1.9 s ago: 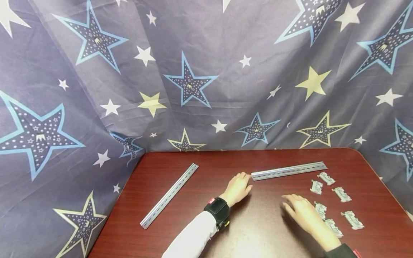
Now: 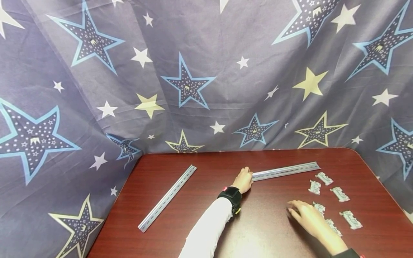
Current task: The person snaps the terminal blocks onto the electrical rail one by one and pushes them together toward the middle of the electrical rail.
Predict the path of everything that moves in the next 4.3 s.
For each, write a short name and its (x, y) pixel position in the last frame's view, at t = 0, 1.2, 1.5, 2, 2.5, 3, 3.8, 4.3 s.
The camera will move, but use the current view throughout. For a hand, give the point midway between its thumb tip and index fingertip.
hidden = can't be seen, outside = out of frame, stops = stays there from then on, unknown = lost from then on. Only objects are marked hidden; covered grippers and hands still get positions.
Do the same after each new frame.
silver slotted DIN rail: (284, 171) (261, 180) (256, 185) (254, 188) (255, 188) (255, 191) stops
left hand: (243, 179) (220, 185) (215, 187) (212, 189) (218, 189) (217, 191) stops
right hand: (279, 205) (283, 207) (282, 206) (280, 198) (270, 188) (269, 191) (298, 179) (306, 184)

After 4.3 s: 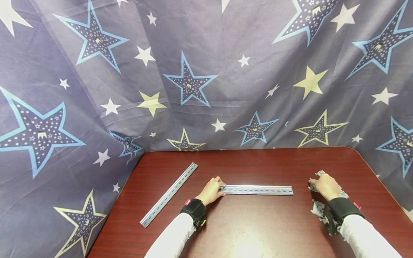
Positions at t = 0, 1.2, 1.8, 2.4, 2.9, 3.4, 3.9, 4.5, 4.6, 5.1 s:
grey terminal block: (313, 186) (314, 184) (315, 183) (312, 181) (302, 178) (289, 176) (273, 178) (257, 181) (254, 182) (244, 186)
right hand: (306, 182) (307, 182) (308, 184) (306, 180) (295, 177) (283, 173) (266, 174) (251, 179) (248, 180) (237, 185)

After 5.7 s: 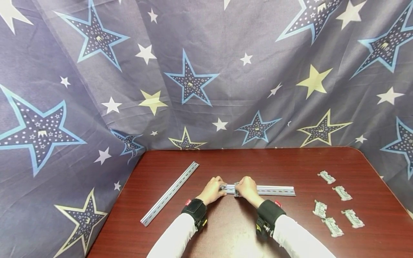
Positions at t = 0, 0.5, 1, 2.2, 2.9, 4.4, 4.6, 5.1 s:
right hand: (230, 186) (229, 187) (229, 184) (226, 179) (226, 181) (275, 179) (283, 180) (299, 186)

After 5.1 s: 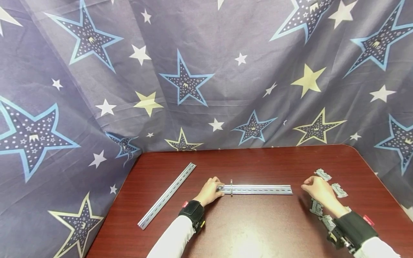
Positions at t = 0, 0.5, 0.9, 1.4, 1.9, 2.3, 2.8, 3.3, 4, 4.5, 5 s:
grey terminal block: (316, 207) (316, 207) (316, 207) (316, 207) (313, 205) (311, 203) (311, 202) (310, 201) (297, 195) (284, 188) (272, 184)
right hand: (295, 185) (306, 192) (310, 201) (308, 205) (305, 204) (304, 203) (304, 201) (302, 202) (290, 191) (277, 185) (265, 181)

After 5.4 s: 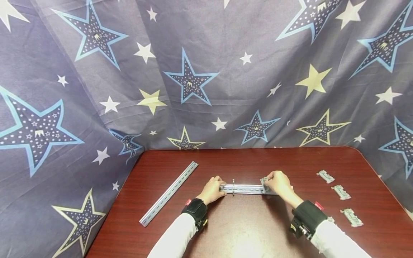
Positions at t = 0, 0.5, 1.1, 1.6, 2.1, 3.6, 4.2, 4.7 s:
grey terminal block: (265, 185) (255, 186) (247, 188) (244, 189) stops
right hand: (259, 182) (248, 182) (240, 185) (237, 186) (237, 186) (233, 178) stops

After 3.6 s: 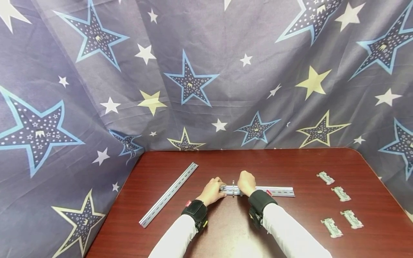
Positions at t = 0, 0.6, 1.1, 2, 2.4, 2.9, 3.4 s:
right hand: (233, 180) (233, 181) (233, 183) (248, 184) (257, 184) (270, 187) (280, 191)

